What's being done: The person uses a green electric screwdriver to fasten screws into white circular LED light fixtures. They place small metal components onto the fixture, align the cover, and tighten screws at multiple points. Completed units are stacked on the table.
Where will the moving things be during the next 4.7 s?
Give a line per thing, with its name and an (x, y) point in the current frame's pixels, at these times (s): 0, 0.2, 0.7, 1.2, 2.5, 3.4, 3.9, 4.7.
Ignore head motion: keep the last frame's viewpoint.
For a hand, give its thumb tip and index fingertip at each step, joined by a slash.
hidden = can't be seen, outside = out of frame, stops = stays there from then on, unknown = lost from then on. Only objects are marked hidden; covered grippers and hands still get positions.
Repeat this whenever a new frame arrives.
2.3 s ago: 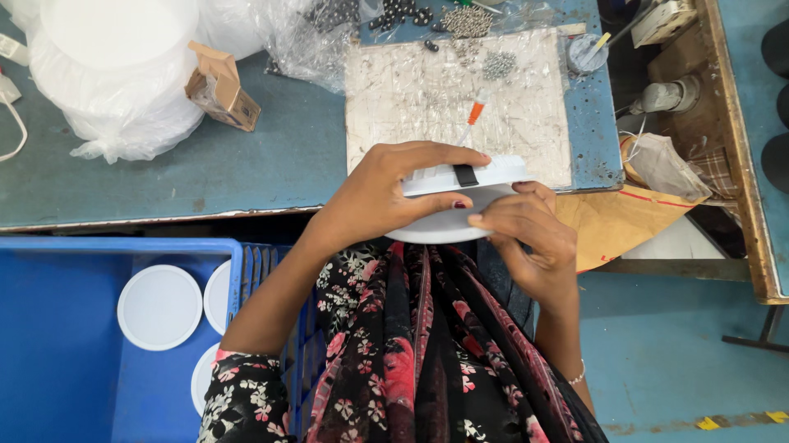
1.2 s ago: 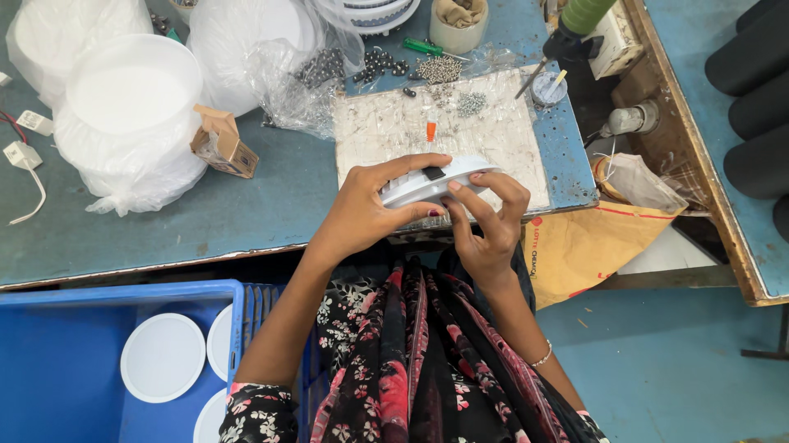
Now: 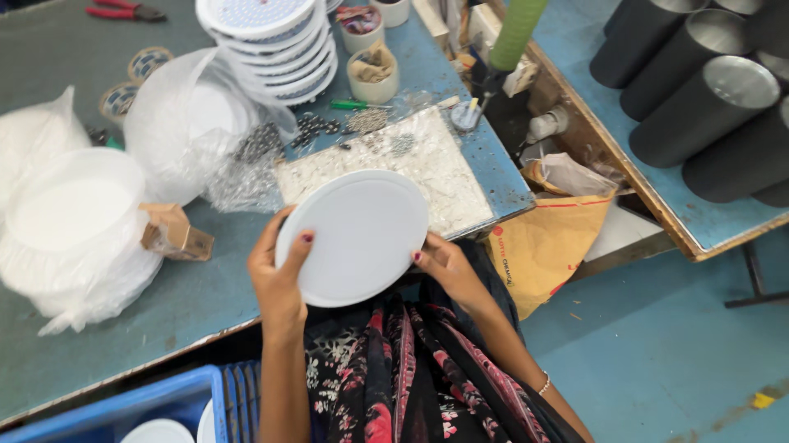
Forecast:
white round LED light fixture: (354, 237) (341, 245) (342, 237) (383, 268) (364, 274) (368, 271) (359, 271) (351, 280)
small silver screw: hidden hidden hidden hidden hidden hidden (414, 190) (383, 278)
left hand: (311, 235)/(297, 211) (295, 244)/(280, 219) (345, 246)/(326, 215) (377, 290)/(358, 244) (381, 289)/(369, 250) (377, 296)/(370, 266) (374, 290)/(363, 261) (384, 283)/(374, 253)
right hand: (413, 255)/(407, 226) (417, 260)/(404, 241) (404, 255)/(399, 221) (392, 297)/(384, 253) (369, 235)/(385, 256) (405, 164)/(412, 166) (420, 186)/(416, 182) (394, 277)/(402, 272)

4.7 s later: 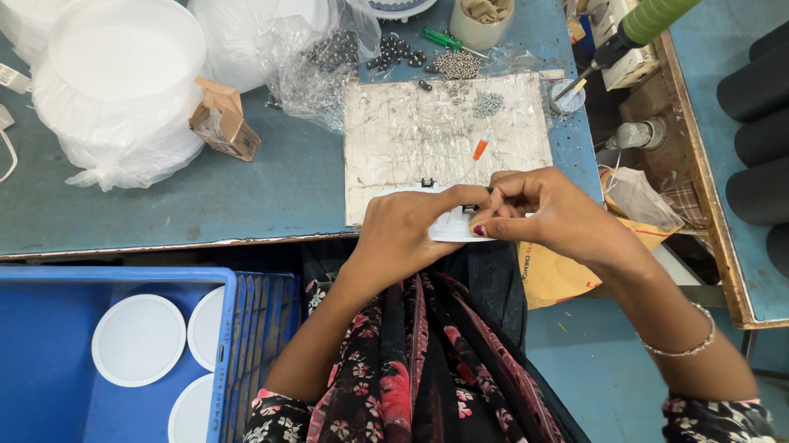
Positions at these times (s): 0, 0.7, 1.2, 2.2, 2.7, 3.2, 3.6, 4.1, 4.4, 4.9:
white round LED light fixture: (441, 218) (454, 212) (453, 208) (457, 212) (450, 211) (451, 212) (452, 214) (446, 212) (448, 211) (451, 183)
green electric screwdriver: (644, 25) (644, 25) outside (714, 227) (684, 223) (640, 252) (653, 259) hidden outside outside
left hand: (476, 234)/(481, 199) (480, 229)/(485, 196) (475, 227)/(477, 188) (479, 223)/(484, 189) (475, 222)/(482, 189) (478, 223)/(483, 191) (479, 226)/(481, 194) (477, 227)/(475, 189) (474, 223)/(470, 188) (445, 198)/(437, 153)
right hand: (485, 231)/(495, 229) (668, 30)/outside outside outside outside/(766, 161) outside/(769, 129) (704, 125)/(705, 188) (751, 118)/(612, 189) outside/(715, 121) outside/(727, 47)

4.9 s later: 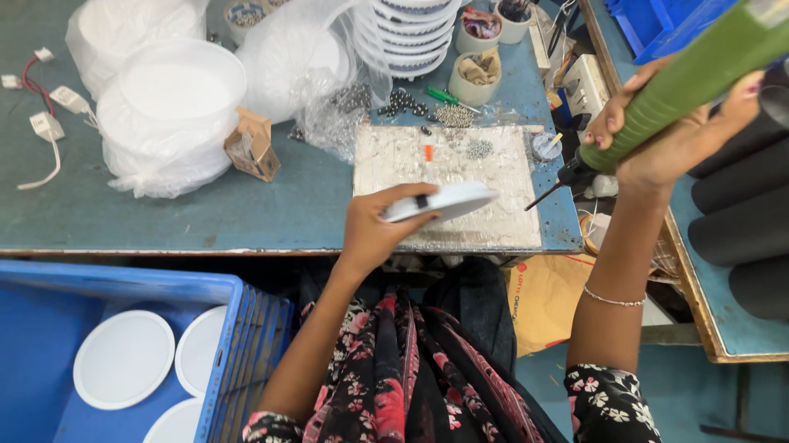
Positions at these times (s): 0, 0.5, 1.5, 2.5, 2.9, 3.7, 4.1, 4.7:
white round LED light fixture: (439, 203) (441, 193) (442, 239) (442, 236) (444, 236) (436, 234) (430, 231) (425, 246)
green electric screwdriver: (672, 89) (608, 60) stops
left hand: (434, 217)/(428, 177) (384, 186)/(383, 170) (436, 254)/(436, 217) (440, 255)/(449, 233) (438, 258)/(452, 236) (435, 251)/(445, 231) (434, 246)/(441, 227) (417, 281)/(442, 265)
right hand: (762, 110)/(644, 106) (494, 220)/(492, 197) (455, 250)/(456, 232) (472, 174)/(477, 164) (469, 168)/(473, 167) (468, 179)/(468, 175) (442, 200)/(438, 186) (439, 215)/(431, 209)

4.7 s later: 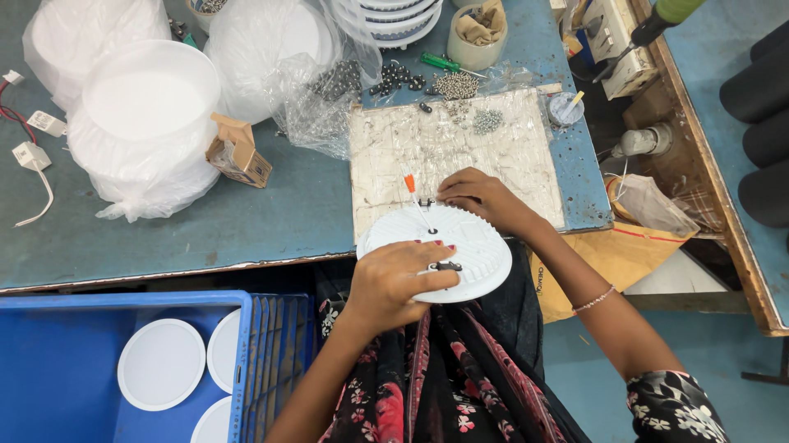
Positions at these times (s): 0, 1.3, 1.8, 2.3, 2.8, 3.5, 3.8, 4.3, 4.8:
white round LED light fixture: (434, 251) (442, 231) (447, 227) (451, 227) (449, 227) (446, 225) (450, 225) (437, 231) (440, 235)
left hand: (429, 289)/(453, 273) (465, 247)/(465, 219) (477, 242)/(486, 210) (479, 238)/(482, 208) (472, 239)/(480, 212) (469, 238)/(475, 210) (467, 236)/(472, 208) (452, 247)/(460, 225) (450, 256)/(459, 239)
right hand: (451, 205)/(441, 198) (477, 246)/(478, 167) (485, 243)/(485, 156) (482, 243)/(482, 140) (483, 242)/(466, 158) (481, 241)/(452, 158) (493, 210)/(473, 147) (522, 207)/(517, 196) (508, 173)/(507, 164)

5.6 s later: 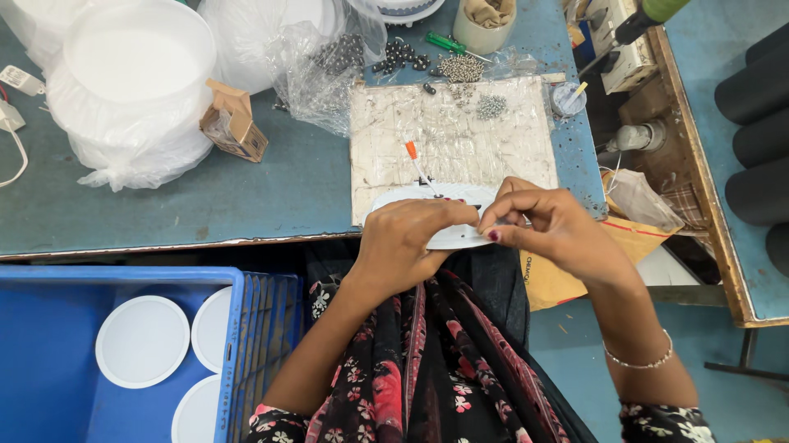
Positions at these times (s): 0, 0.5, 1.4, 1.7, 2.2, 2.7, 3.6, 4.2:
green electric screwdriver: (653, 12) (653, 12) (653, 12) (653, 12) (787, 32) (769, 258) (720, 214) (729, 222)
small silver screw: (481, 233) (467, 227) (465, 232) (466, 234) (465, 234) (464, 228) (464, 227) (470, 224)
left hand: (462, 238)/(471, 217) (468, 232)/(476, 204) (462, 237)/(477, 206) (462, 238)/(475, 213) (461, 240)/(474, 216) (464, 236)/(472, 209) (464, 232)/(473, 207) (469, 225)/(479, 197)
right hand: (493, 237)/(485, 233) (477, 232)/(480, 233) (486, 232)/(490, 219) (662, 35)/outside outside outside outside/(771, 205) outside/(727, 163)

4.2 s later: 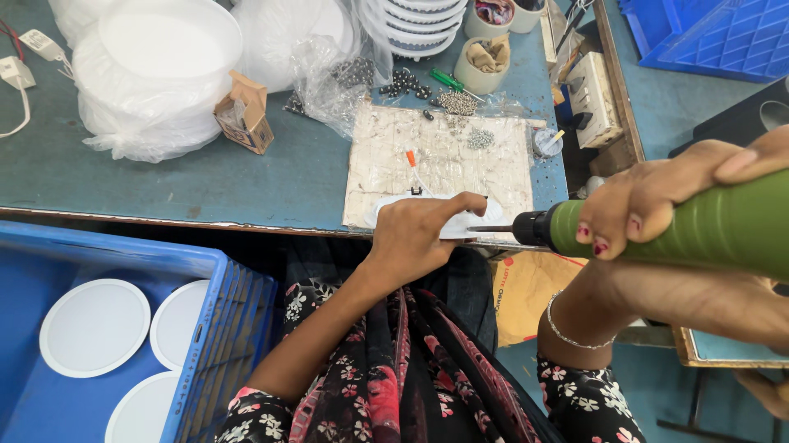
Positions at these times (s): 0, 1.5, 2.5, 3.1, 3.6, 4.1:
white round LED light fixture: (438, 217) (443, 204) (438, 199) stops
green electric screwdriver: (684, 224) (637, 48) stops
left hand: (466, 231)/(479, 205) (415, 234)/(441, 153) (433, 258)/(430, 188) (434, 256)/(442, 209) stops
right hand: outside/(686, 190) (443, 210)/(462, 180) (450, 217)/(448, 204) (458, 203)/(453, 198) (434, 91)/(439, 87) (445, 93)/(445, 84)

